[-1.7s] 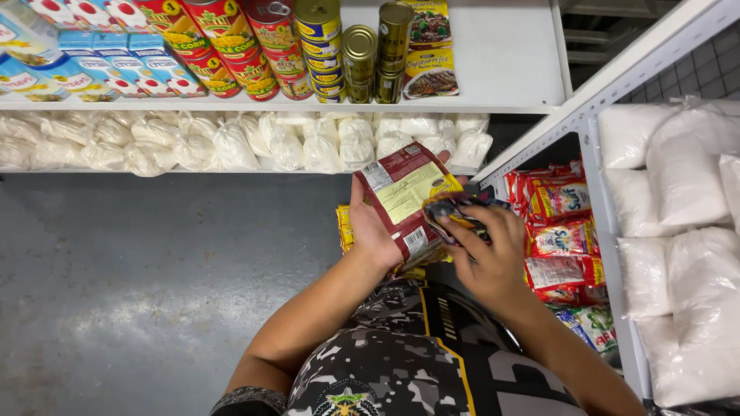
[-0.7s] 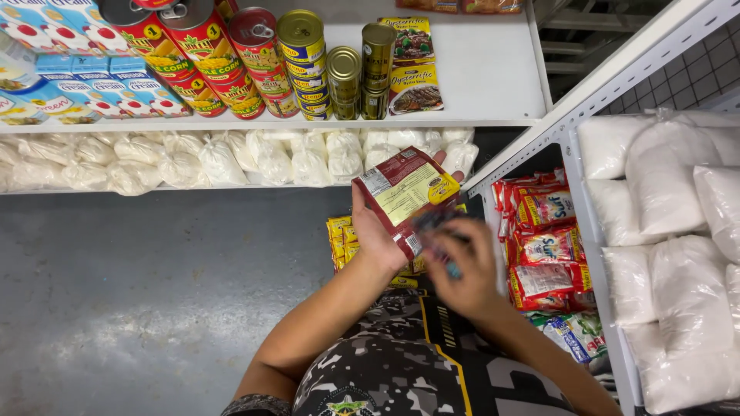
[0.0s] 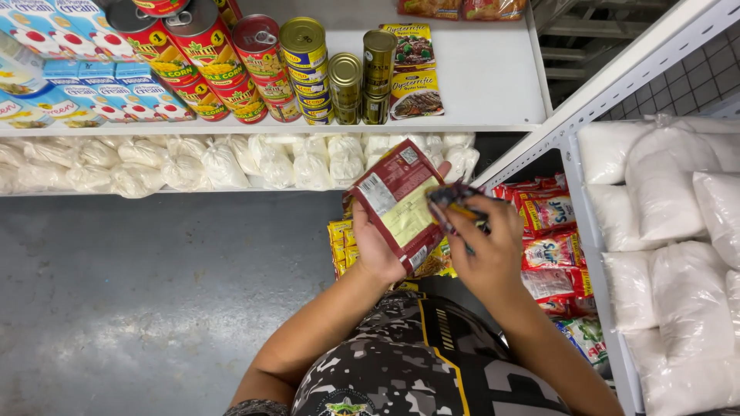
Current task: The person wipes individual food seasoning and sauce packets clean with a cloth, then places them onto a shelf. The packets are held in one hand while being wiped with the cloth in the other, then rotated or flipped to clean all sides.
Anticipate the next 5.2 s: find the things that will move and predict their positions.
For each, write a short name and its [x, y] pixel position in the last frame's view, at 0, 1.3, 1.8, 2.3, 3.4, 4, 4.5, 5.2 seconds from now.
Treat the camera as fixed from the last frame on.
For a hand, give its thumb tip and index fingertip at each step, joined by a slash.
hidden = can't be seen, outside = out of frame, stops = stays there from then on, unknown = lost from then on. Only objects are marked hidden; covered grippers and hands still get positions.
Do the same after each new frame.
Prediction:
strip of maroon and yellow sauce packets: [401, 206] [409, 217] [410, 220] [419, 228] [382, 188] [385, 194] [392, 193] [396, 198]
dark patterned cloth with red side: [456, 203] [465, 207] [469, 202] [457, 216] [408, 234] [439, 240] [459, 224] [432, 251]
left hand: [359, 181]/[420, 153] [427, 258]/[436, 250] [420, 260]/[435, 245] [419, 241]/[431, 219] [339, 165]/[407, 140] [347, 165]/[398, 141] [351, 162]/[405, 139] [354, 164]/[413, 140]
right hand: [452, 237]/[442, 214] [469, 243]/[457, 222] [473, 220]/[469, 200] [457, 234]/[455, 216] [429, 255]/[410, 246] [425, 268]/[412, 264] [446, 250]/[440, 243] [427, 267]/[429, 256]

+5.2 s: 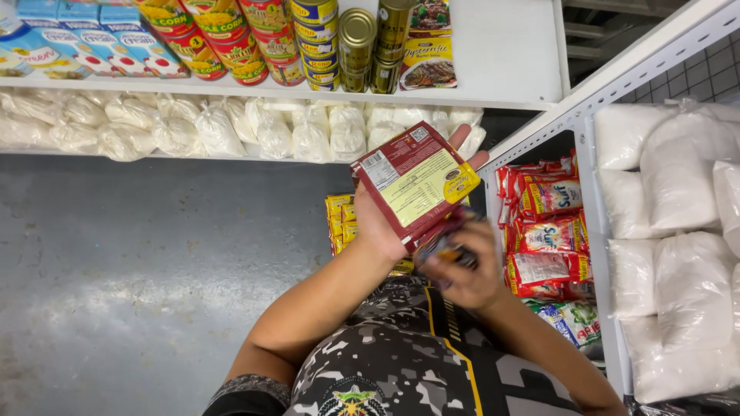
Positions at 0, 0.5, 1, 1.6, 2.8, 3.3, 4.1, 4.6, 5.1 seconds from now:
strip of maroon and yellow sauce packets: [415, 184] [414, 182] [411, 183] [412, 187] [420, 190] [422, 193] [453, 209] [462, 202] [439, 224]
dark patterned cloth with red side: [446, 242] [445, 240] [441, 236] [427, 252] [481, 206] [474, 220] [492, 255] [524, 212] [514, 230]
left hand: [372, 144]/[438, 122] [368, 144]/[437, 121] [371, 144]/[432, 119] [375, 147]/[436, 125] [384, 147]/[446, 127] [389, 150]/[453, 129] [422, 149]/[493, 149] [462, 195]/[495, 200] [445, 188]/[488, 196]
right hand: [440, 257]/[444, 247] [427, 266]/[429, 259] [425, 261]/[429, 251] [424, 267]/[414, 266] [473, 229]/[461, 218] [469, 241]/[454, 230] [498, 232]/[470, 201] [509, 178]/[488, 153] [496, 197]/[485, 199]

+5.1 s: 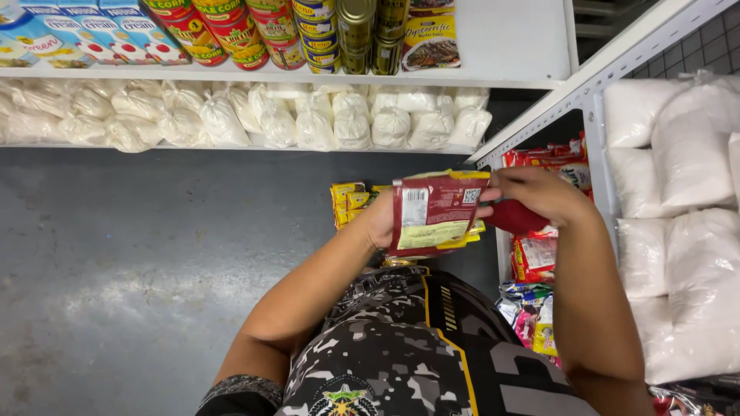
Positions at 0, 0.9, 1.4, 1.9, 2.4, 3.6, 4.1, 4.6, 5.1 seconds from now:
strip of maroon and yellow sauce packets: [437, 211] [431, 210] [428, 206] [440, 205] [429, 197] [423, 193] [425, 198] [427, 202] [428, 205]
dark patterned cloth with red side: [515, 216] [445, 177] [431, 184] [429, 200] [460, 195] [440, 219] [465, 203] [473, 189] [477, 187]
left hand: [439, 174]/[484, 181] [428, 170]/[462, 173] [425, 170]/[474, 170] [437, 181]/[486, 183] [465, 211]/[472, 185] [402, 160]/[445, 136] [403, 163]/[454, 143] [398, 159]/[466, 149] [407, 162]/[465, 150]
right hand: [496, 182]/[486, 185] [438, 215]/[433, 183] [436, 219]/[420, 192] [436, 237]/[414, 211] [471, 230]/[449, 208] [443, 242]/[421, 229] [465, 232]/[441, 211] [480, 219]/[463, 196] [480, 217]/[469, 192]

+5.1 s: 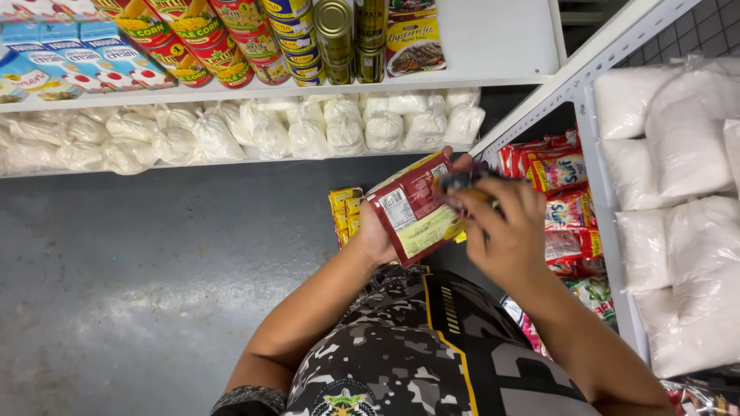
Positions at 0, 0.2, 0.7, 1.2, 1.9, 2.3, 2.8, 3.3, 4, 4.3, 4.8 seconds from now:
strip of maroon and yellow sauce packets: [417, 208] [419, 197] [414, 198] [411, 195] [405, 198] [409, 195] [398, 185] [400, 191] [406, 198] [405, 194] [412, 194]
dark patterned cloth with red side: [465, 187] [428, 206] [413, 209] [415, 203] [428, 211] [404, 231] [410, 215] [422, 213] [426, 177] [439, 219] [461, 239]
left hand: [393, 167]/[451, 150] [377, 168]/[453, 148] [379, 175]/[442, 154] [387, 167]/[435, 149] [375, 164]/[430, 147] [387, 161]/[436, 144] [374, 154]/[419, 130] [375, 156]/[421, 135] [390, 160]/[436, 145] [386, 161]/[424, 143] [391, 159]/[433, 139]
right hand: [471, 216]/[457, 192] [430, 239]/[407, 218] [415, 243]/[391, 222] [417, 235]/[393, 215] [436, 237]/[415, 219] [407, 261]/[386, 243] [417, 247]/[403, 230] [429, 245]/[406, 228] [429, 210]/[415, 185] [446, 248]/[429, 232] [487, 220]/[447, 194]

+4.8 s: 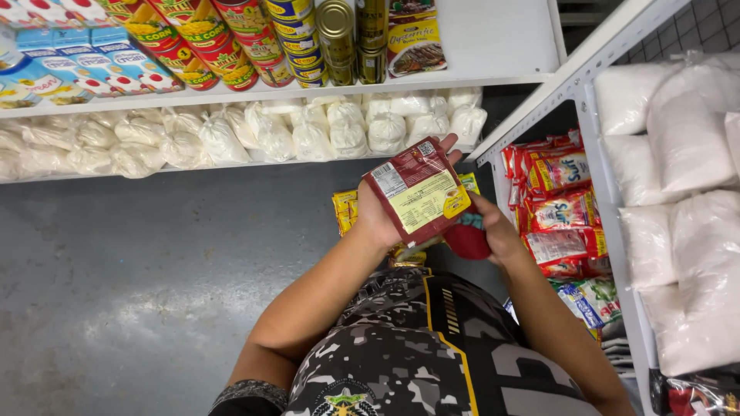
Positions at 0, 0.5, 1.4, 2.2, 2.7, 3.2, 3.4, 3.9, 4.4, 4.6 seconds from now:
strip of maroon and yellow sauce packets: [417, 191] [435, 220] [423, 218] [430, 202] [427, 202] [423, 198] [421, 215] [424, 223] [425, 222] [419, 210]
dark patterned cloth with red side: [467, 236] [492, 223] [499, 171] [398, 212] [412, 198] [411, 208] [456, 178] [453, 182] [463, 178] [411, 217]
left hand: [396, 156]/[438, 136] [408, 180]/[445, 177] [409, 195]/[430, 195] [380, 172]/[424, 196] [378, 180]/[407, 189] [377, 171]/[428, 193] [383, 169]/[437, 178] [386, 178]/[439, 191] [381, 178]/[434, 187] [379, 183]/[419, 199]
right hand: [493, 217]/[453, 192] [467, 206]/[457, 191] [495, 163]/[509, 146] [407, 245]/[377, 228] [419, 229]/[395, 212] [418, 244]/[393, 230] [460, 211]/[439, 193] [459, 220]/[436, 203] [459, 212]/[440, 196] [426, 242]/[402, 234]

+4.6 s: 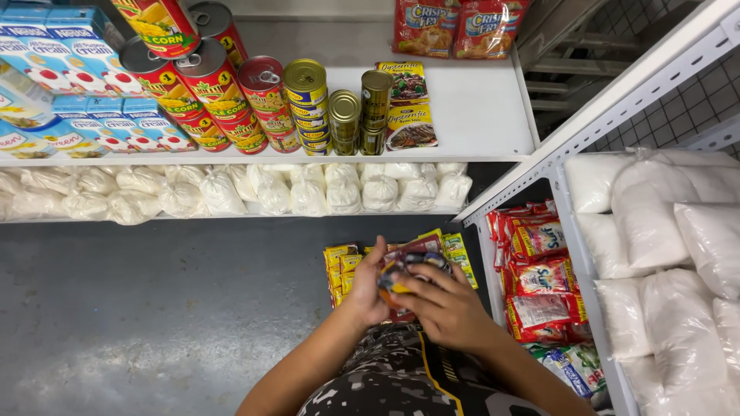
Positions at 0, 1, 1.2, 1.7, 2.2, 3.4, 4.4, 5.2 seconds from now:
strip of maroon and yellow sauce packets: [414, 268] [412, 268] [420, 282] [428, 283] [419, 292] [420, 272] [428, 283] [420, 278]
dark patterned cloth with red side: [409, 275] [410, 276] [461, 248] [456, 242] [437, 259] [456, 252] [449, 246] [447, 254]
left hand: [377, 240]/[413, 258] [376, 236]/[422, 254] [383, 238]/[432, 251] [397, 236]/[441, 253] [392, 246]/[431, 258] [385, 230]/[434, 245] [401, 244]/[437, 250] [388, 239]/[429, 248]
right hand: [423, 299]/[401, 292] [424, 310]/[399, 302] [460, 279]/[441, 262] [454, 272]/[436, 257] [440, 292]/[420, 277] [452, 278]/[441, 262] [444, 273]/[429, 256] [442, 276]/[435, 258]

